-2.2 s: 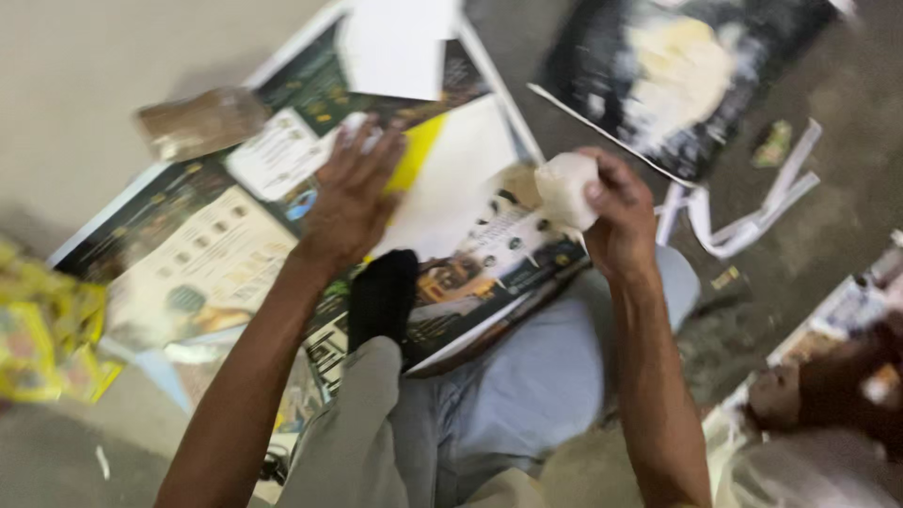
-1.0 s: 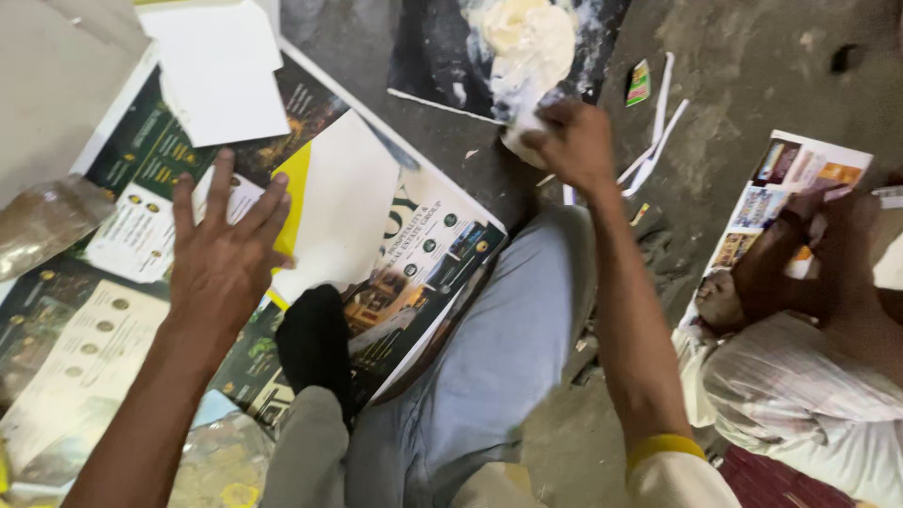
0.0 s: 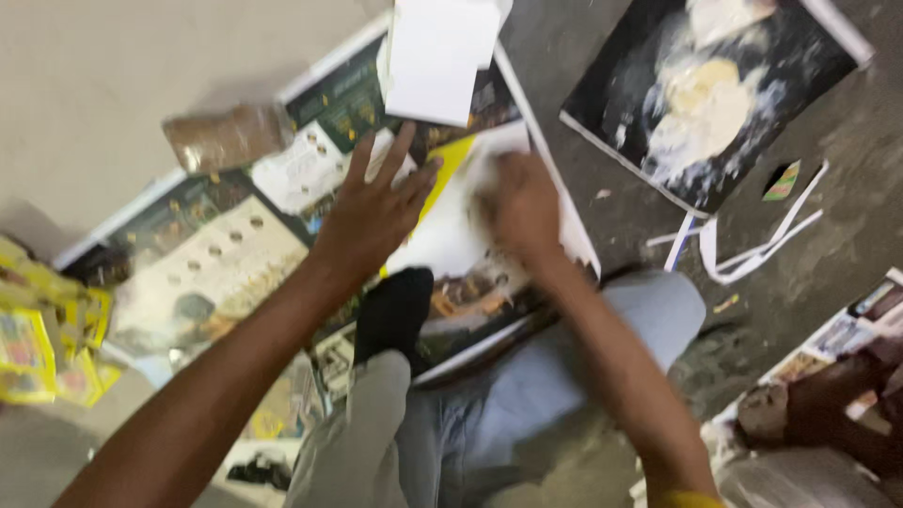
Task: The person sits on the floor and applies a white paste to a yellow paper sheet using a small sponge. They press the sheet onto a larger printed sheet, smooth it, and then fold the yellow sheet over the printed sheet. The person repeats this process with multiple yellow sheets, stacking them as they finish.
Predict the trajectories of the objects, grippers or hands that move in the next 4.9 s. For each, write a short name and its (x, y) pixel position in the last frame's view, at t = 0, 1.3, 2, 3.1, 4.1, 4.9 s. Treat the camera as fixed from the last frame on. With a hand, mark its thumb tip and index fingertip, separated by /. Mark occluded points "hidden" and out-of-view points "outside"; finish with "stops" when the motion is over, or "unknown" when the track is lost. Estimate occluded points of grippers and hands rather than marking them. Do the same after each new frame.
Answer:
small white sponge: (484, 190) (446, 227) (495, 185) (459, 222) (739, 176) (737, 183)
left hand: (409, 213)/(426, 177) (405, 223)/(422, 186) (416, 213)/(414, 201) (410, 228)/(427, 180) (412, 217)/(408, 216) (405, 220)/(417, 182)
right hand: (473, 192)/(492, 149) (453, 239)/(458, 200) (485, 185)/(501, 153) (456, 238)/(466, 201) (727, 167)/(775, 161) (527, 237)/(483, 207)

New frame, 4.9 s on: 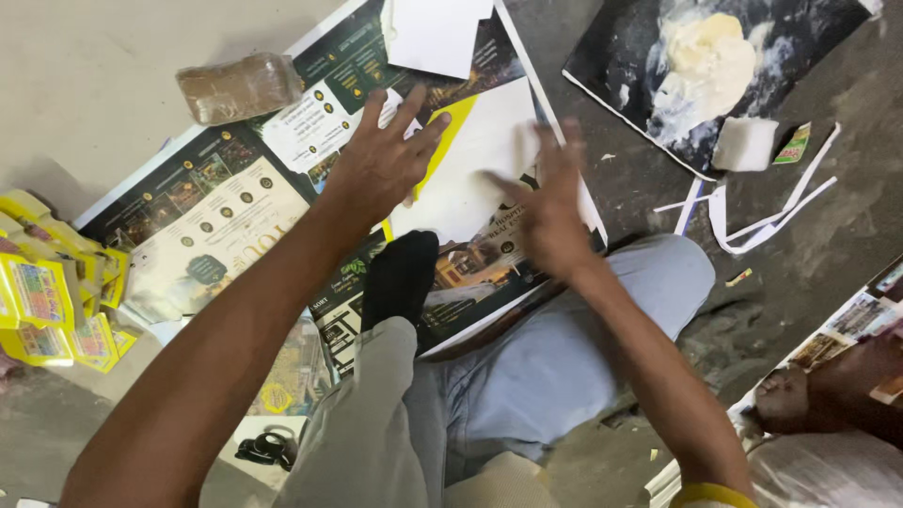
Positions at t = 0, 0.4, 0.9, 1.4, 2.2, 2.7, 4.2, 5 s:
left hand: (411, 187)/(422, 148) (412, 185)/(426, 145) (417, 168)/(416, 164) (415, 174)/(409, 177) (412, 176)/(406, 180) (403, 182)/(401, 180) (403, 176)/(396, 186) (398, 177)/(392, 188)
right hand: (532, 206)/(488, 174) (488, 197)/(442, 171) (520, 160)/(462, 140) (563, 115)/(524, 81) (517, 142)/(470, 104) (546, 167)/(530, 104) (508, 246)/(503, 190) (548, 219)/(539, 154)

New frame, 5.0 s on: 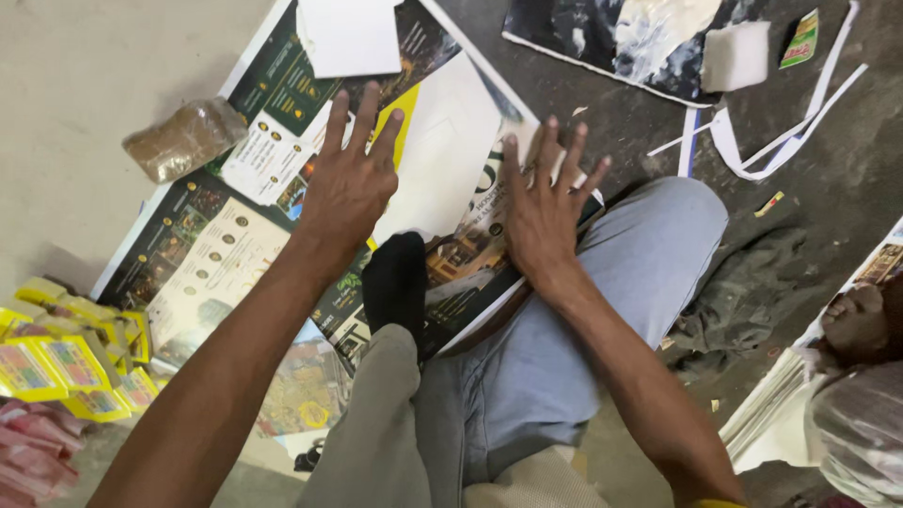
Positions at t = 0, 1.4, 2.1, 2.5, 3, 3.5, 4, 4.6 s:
left hand: (367, 182)/(363, 194) (381, 178)/(374, 188) (381, 182)/(381, 187) (389, 180)/(383, 181) (374, 172)/(368, 170) (376, 178)/(374, 183) (374, 171)/(368, 169) (343, 189)/(369, 124)
right hand: (534, 186)/(504, 122) (504, 231)/(462, 202) (522, 112)/(475, 52) (502, 109)/(467, 46) (479, 152)/(418, 116) (528, 124)/(486, 72) (426, 223)/(404, 175) (559, 284)/(569, 249)

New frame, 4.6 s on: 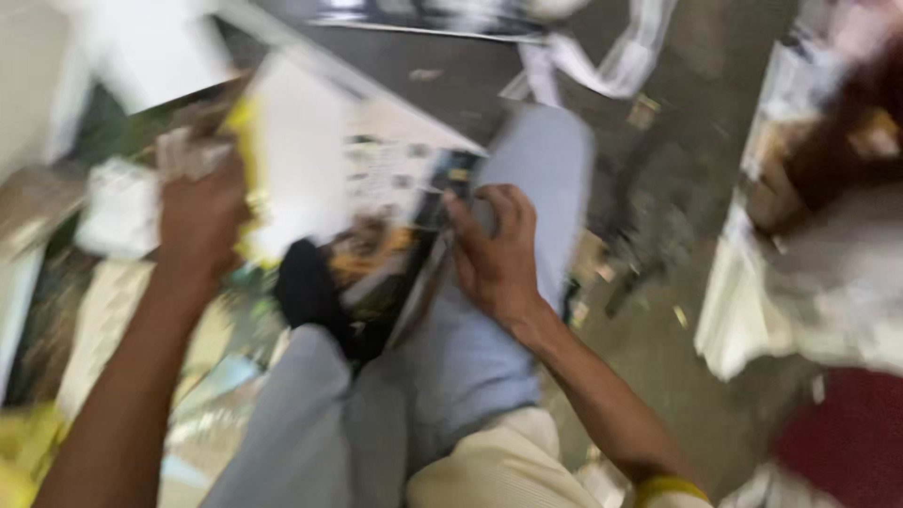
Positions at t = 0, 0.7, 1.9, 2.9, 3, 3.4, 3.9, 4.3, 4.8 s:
printed card with light blue border: hidden hidden (220, 430) (212, 228) (263, 202) (286, 152) (248, 176) (256, 170) (265, 188)
left hand: (235, 220)/(234, 149) (283, 261)/(238, 229) (289, 385)/(202, 360) (263, 319)/(271, 284) (302, 286)/(320, 248) (342, 232)/(311, 204) (340, 214)/(315, 186) (327, 215)/(308, 186) (349, 209)/(315, 171)
right hand: (464, 243)/(452, 205) (617, 243)/(630, 236) (536, 123)/(555, 86) (396, 166)/(383, 123) (380, 139)/(395, 80) (392, 117)/(399, 92) (239, 152)/(241, 112) (238, 138)/(245, 94) (316, 169)/(297, 148)

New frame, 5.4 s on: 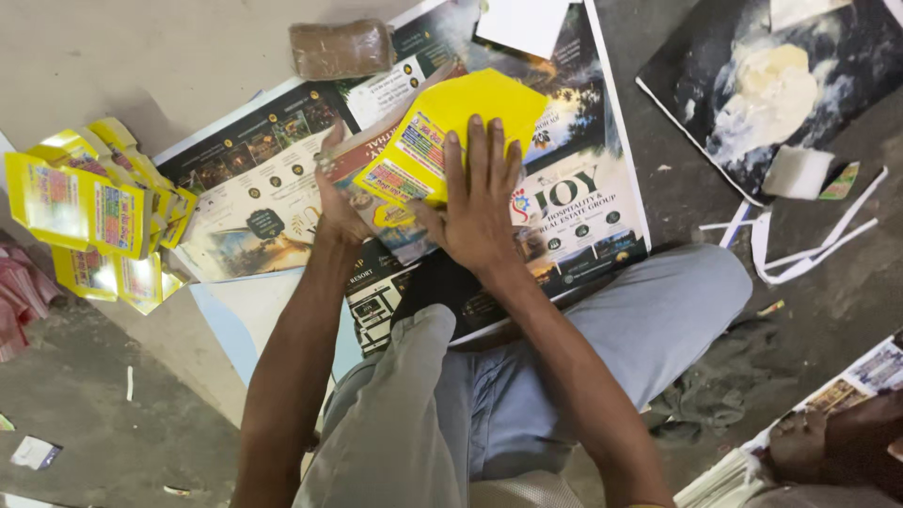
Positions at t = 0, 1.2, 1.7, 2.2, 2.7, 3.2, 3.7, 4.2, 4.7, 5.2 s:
stack of yellow sheets with white backs: (451, 141) (470, 136) (463, 144) stops
printed card with light blue border: (395, 169) (376, 138) stops
left hand: (315, 125)/(395, 112) (391, 228)/(396, 212) (395, 237)/(402, 215) (395, 236)/(404, 213) (398, 234)/(405, 212) (402, 232)/(409, 211) (404, 226)/(413, 207) (407, 229)/(413, 208) (414, 231)/(419, 209) (416, 233)/(421, 208)
right hand: (402, 197)/(449, 121) (421, 201)/(428, 151) (425, 204)/(436, 147) (415, 211)/(416, 159) (423, 205)/(421, 162) (422, 208)/(421, 162) (428, 205)/(420, 166) (429, 201)/(425, 163) (435, 192)/(442, 142) (436, 190)/(457, 135)

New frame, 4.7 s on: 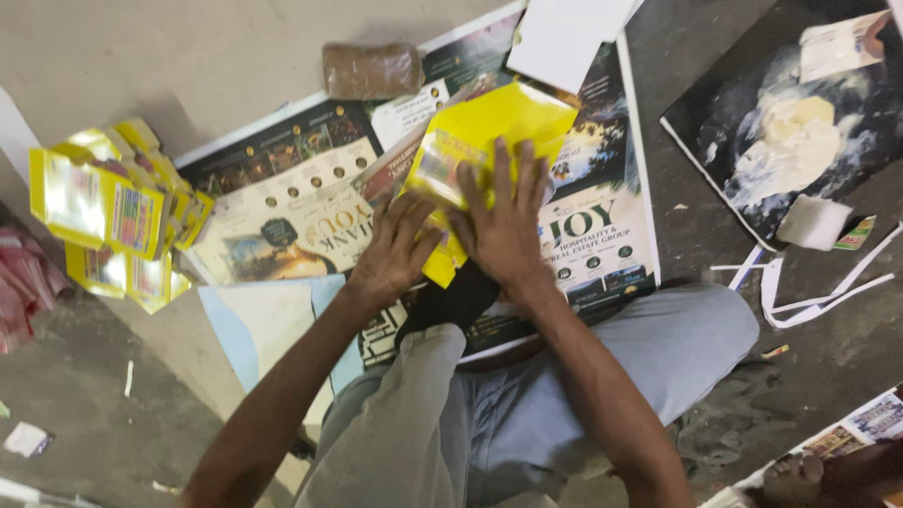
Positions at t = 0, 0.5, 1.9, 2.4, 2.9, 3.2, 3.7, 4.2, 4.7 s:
left hand: (424, 249)/(431, 227) (425, 250)/(433, 226) (419, 243)/(429, 223) (426, 268)/(434, 227) (425, 264)/(439, 222) (430, 265)/(440, 222) (431, 244)/(444, 218) (431, 245)/(449, 219) (435, 252)/(449, 221)
right hand: (449, 213)/(461, 165) (450, 211)/(476, 159) (452, 216)/(458, 170) (453, 218)/(464, 174) (463, 216)/(472, 174) (455, 221)/(455, 186) (458, 222)/(459, 184) (461, 214)/(470, 176) (463, 219)/(467, 185)

